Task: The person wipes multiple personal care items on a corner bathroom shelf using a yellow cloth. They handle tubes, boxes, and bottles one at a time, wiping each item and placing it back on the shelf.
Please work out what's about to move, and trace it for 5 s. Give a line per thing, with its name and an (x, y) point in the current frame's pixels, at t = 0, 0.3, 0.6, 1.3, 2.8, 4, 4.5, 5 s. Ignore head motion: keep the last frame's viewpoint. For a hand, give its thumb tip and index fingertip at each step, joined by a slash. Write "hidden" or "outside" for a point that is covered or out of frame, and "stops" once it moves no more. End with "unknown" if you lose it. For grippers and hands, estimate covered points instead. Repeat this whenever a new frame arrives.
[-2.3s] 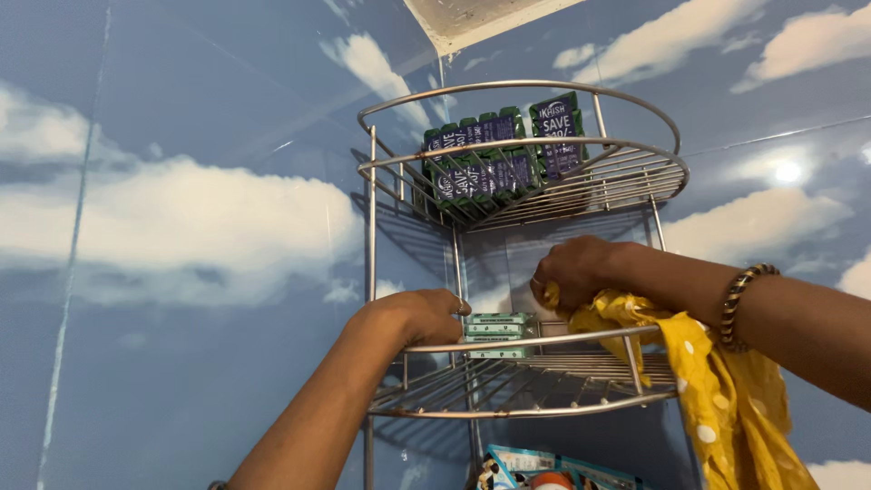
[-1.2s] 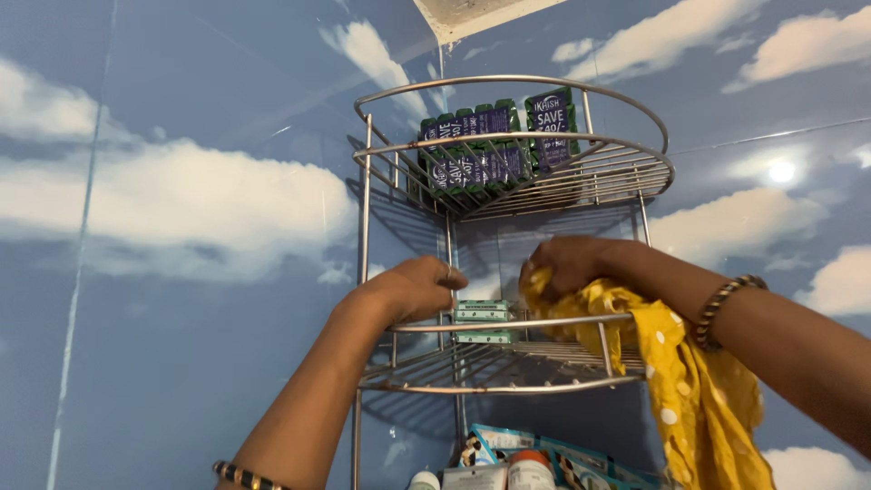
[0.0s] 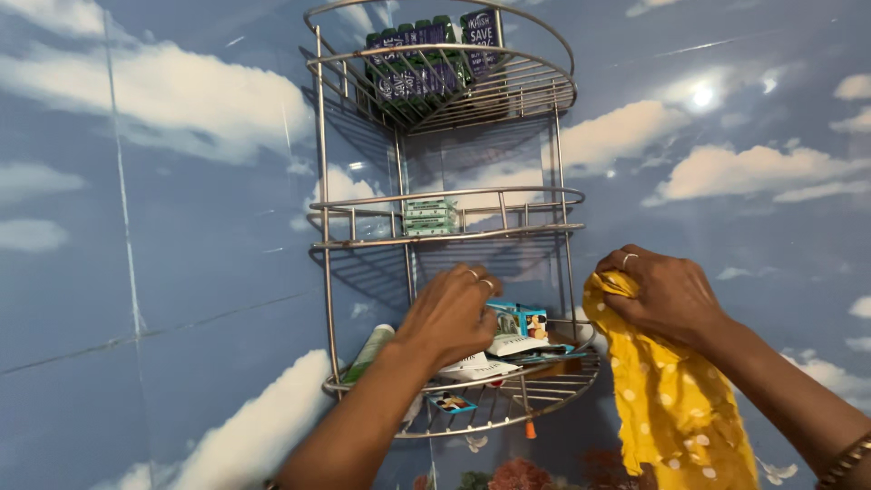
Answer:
yellow polka-dot cloth: (670, 395) (646, 373) (618, 368) (607, 367) hidden hidden hidden hidden
left hand: (482, 315)/(493, 294) (543, 293)/(535, 281) (536, 312)/(509, 299) (530, 284)/(519, 287) outside unknown
right hand: (608, 297)/(603, 272) (588, 291)/(587, 261) (571, 313)/(573, 291) (579, 311)/(577, 290) unknown

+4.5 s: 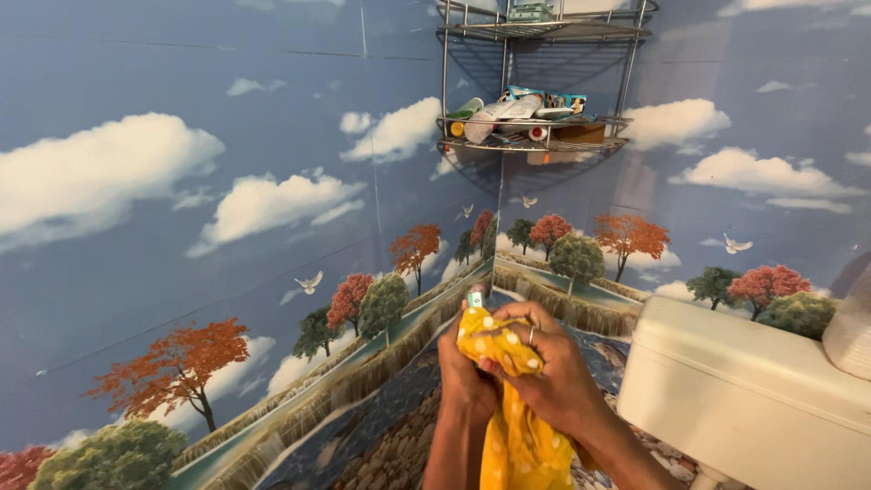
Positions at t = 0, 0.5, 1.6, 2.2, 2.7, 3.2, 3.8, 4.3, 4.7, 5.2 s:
yellow polka-dot cloth: (517, 408) (501, 392) (433, 363) (429, 342) (428, 338) (462, 350) (470, 367) (473, 355) (483, 339) (475, 345)
green wrapped soap bar: (475, 301) (450, 297) (415, 288) (424, 286) (414, 285) (446, 308) (448, 293) (449, 282) stops
left hand: (459, 303)/(483, 288) (423, 265)/(462, 263) (403, 261)/(426, 265) (411, 256)/(431, 261) (408, 249)/(430, 258) (443, 265)/(444, 251) (415, 251)/(447, 253) (432, 254)/(449, 246) (435, 256)/(451, 257) (428, 257)/(443, 257)
right hand: (484, 363)/(484, 339) (479, 330)/(475, 301) (428, 260)/(427, 229) (423, 252)/(424, 219) (436, 249)/(430, 225) (430, 272)/(433, 245) (433, 303)/(427, 267) (460, 285)/(454, 258) (474, 284)/(479, 247) (497, 293)/(468, 273)

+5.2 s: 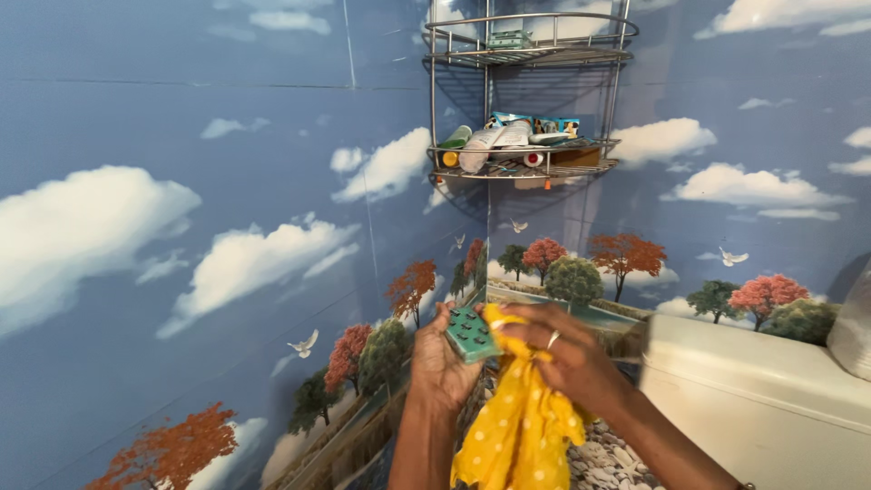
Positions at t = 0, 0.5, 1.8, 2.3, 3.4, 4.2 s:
yellow polka-dot cloth: (517, 415) (505, 427) (488, 354) (495, 294) (444, 96) (454, 47)
green wrapped soap bar: (471, 335) hidden (435, 279) (470, 225) (527, 3) outside
left hand: (441, 308)/(457, 306) (428, 300)/(476, 300) (395, 251)/(428, 252) (439, 179)/(467, 188) (454, 1)/outside outside
right hand: (531, 348)/(500, 330) (477, 355)/(461, 329) (475, 297)/(467, 305) (512, 160)/(462, 175) (534, 24)/outside outside

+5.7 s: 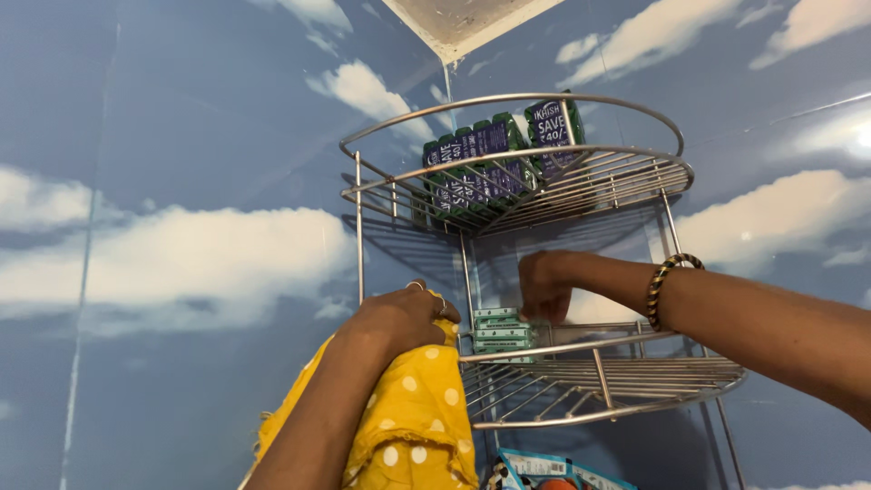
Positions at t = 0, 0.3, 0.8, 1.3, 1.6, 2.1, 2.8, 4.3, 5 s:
yellow polka-dot cloth: (408, 408) (413, 424) (394, 477) outside outside outside outside outside outside
blue sachet strip: (558, 471) (558, 471) (558, 471) (558, 471) (558, 471) (585, 485) outside outside outside
left hand: (443, 344)/(459, 320) (444, 345)/(461, 318) (374, 307)/(397, 262) outside outside outside outside outside/(477, 449) (346, 428)/(377, 334)
right hand: (524, 320)/(543, 316) (529, 324)/(536, 326) (531, 275)/(526, 287) outside/(579, 489) outside outside outside outside/(713, 455) outside

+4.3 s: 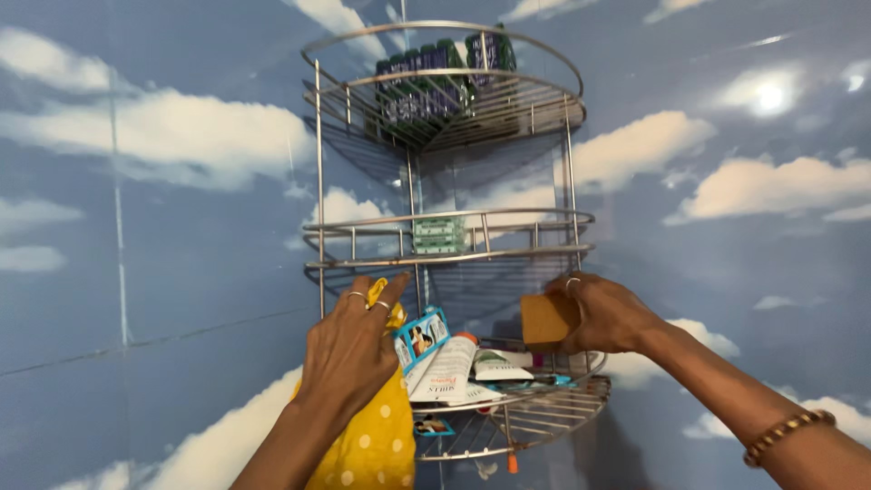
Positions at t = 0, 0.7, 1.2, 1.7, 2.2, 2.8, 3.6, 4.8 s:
yellow polka-dot cloth: (374, 429) (313, 344) (317, 299) (323, 278) (326, 277) (330, 289) (324, 319) outside
brown cardboard box: (548, 320) (630, 216) (494, 119) (482, 218) (476, 233) stops
left hand: (380, 337)/(402, 270) (319, 236)/(338, 183) (318, 183)/(333, 144) (344, 203)/(348, 202) (352, 207)/(362, 200) (348, 210)/(355, 214) (312, 211)/(316, 188) (324, 428)/(308, 366)
right hand: (561, 355)/(553, 290) (656, 240)/(603, 182) (498, 128)/(510, 123) (489, 216)/(494, 209) (477, 234)/(485, 215) (474, 225)/(491, 212) (488, 170)/(497, 180) (467, 397)/(420, 359)

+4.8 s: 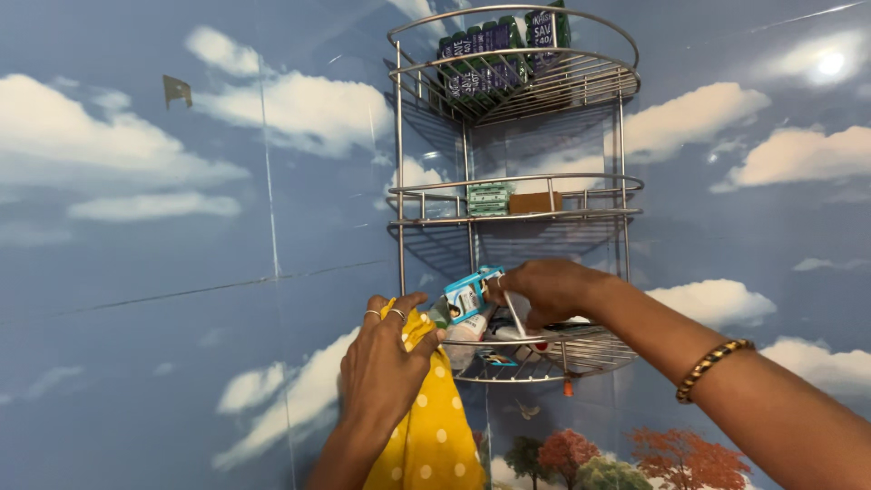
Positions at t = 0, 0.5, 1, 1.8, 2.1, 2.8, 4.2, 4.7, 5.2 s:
yellow polka-dot cloth: (429, 422) (482, 414) outside outside outside hidden hidden outside outside
white tube with orange cap: (514, 314) (489, 277) (392, 386) outside outside outside outside outside outside
left hand: (439, 336)/(420, 295) (507, 329)/(462, 286) (404, 406)/(403, 408) outside outside outside outside outside outside
right hand: (534, 330)/(494, 301) (506, 264)/(507, 248) outside/(472, 363) outside outside unknown

